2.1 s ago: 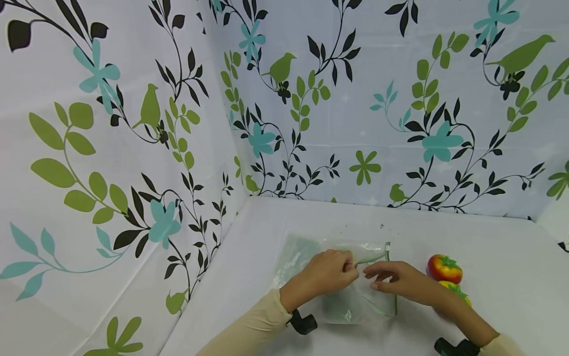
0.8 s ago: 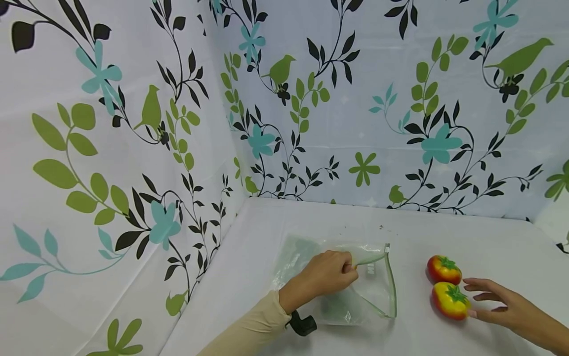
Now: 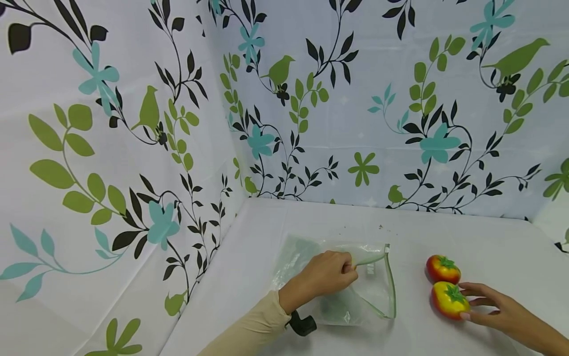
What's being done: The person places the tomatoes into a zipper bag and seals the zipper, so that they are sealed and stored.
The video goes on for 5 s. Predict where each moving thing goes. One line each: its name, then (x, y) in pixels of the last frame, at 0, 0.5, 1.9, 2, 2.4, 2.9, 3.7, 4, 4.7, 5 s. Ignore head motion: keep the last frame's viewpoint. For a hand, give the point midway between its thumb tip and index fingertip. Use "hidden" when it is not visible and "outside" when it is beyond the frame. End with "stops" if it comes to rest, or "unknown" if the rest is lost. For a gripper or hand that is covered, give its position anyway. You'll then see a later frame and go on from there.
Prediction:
yellow and red tomato: (450, 301) (451, 302) (446, 299) (443, 297) (429, 293) (410, 291) (383, 292) (376, 290) (366, 286) (364, 285)
right hand: (452, 295) (451, 298) (446, 295) (444, 295) (431, 292) (410, 288) (381, 291) (374, 290) (362, 287) (360, 285)

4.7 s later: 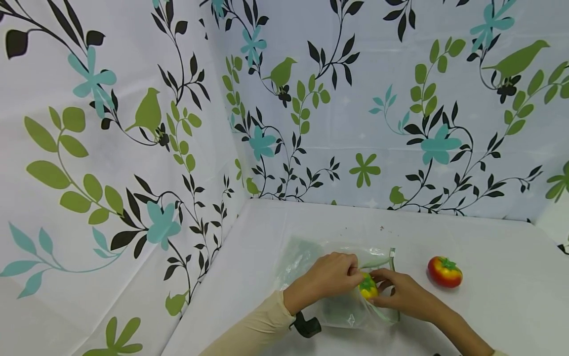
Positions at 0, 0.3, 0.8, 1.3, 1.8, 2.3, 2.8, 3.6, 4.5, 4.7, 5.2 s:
right hand: (363, 289) (361, 286) (362, 291) (354, 285) (352, 286) (351, 285) (352, 286) (394, 270) (449, 261) stops

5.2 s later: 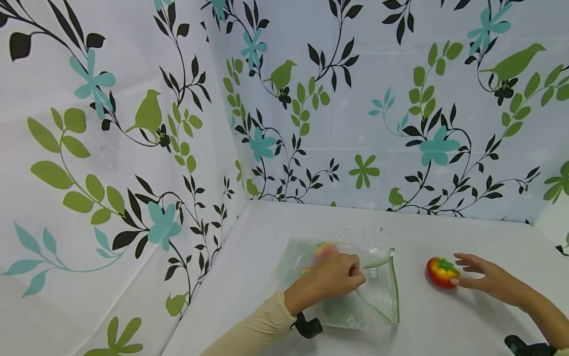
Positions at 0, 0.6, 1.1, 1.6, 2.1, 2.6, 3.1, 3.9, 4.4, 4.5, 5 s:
red tomato with yellow top: (443, 273) (440, 273) (440, 273) (439, 272) (432, 271) (417, 274) (402, 281) (394, 284) (385, 285) (382, 285) (373, 283)
right hand: (448, 265) (439, 269) (440, 270) (438, 270) (429, 269) (414, 273) (398, 279) (388, 282) (380, 283) (377, 284) (364, 281)

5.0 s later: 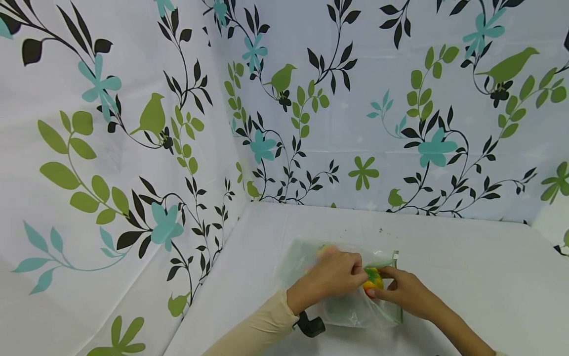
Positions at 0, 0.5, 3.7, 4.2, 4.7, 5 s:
clear zipper bag with green seal: (340, 286) (341, 286) (343, 289) (339, 296) stops
yellow and red tomato: hidden hidden (331, 279) (332, 282) (332, 286) (333, 291)
red tomato with yellow top: (373, 281) (369, 279) (354, 276) (354, 270) (344, 266) (338, 268)
left hand: (353, 274) (353, 275) (357, 248) (339, 243) (322, 250) (315, 256)

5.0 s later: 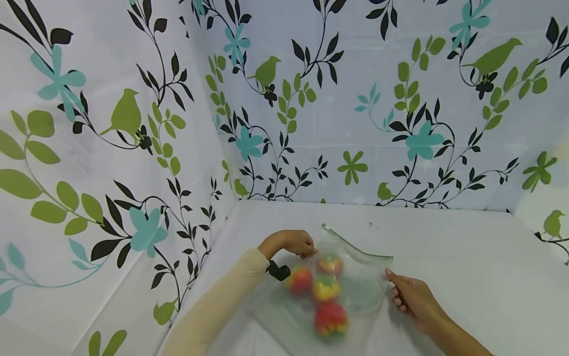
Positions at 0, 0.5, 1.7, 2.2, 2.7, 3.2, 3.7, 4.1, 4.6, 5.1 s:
yellow and red tomato: (325, 289) (323, 298) (331, 308) stops
red tomato with yellow top: (330, 265) (320, 273) (319, 280) stops
left hand: (306, 254) (295, 265) (283, 276) (287, 253) (285, 250) stops
right hand: (379, 274) (369, 272) (371, 268) (369, 257) (371, 256) (372, 255) (371, 253) (369, 251) (350, 245) (324, 244)

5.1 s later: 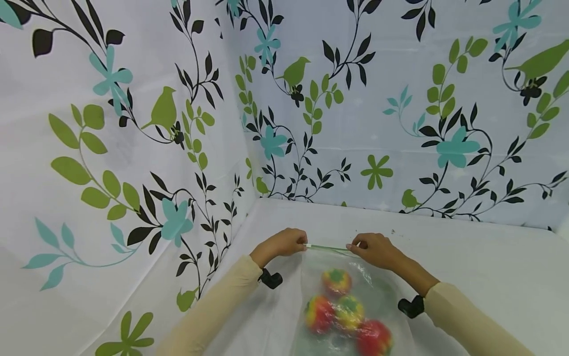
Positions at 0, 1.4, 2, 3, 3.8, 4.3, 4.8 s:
right hand: (345, 248) (302, 249) (301, 248) (312, 247) (325, 249) (335, 249) (346, 249)

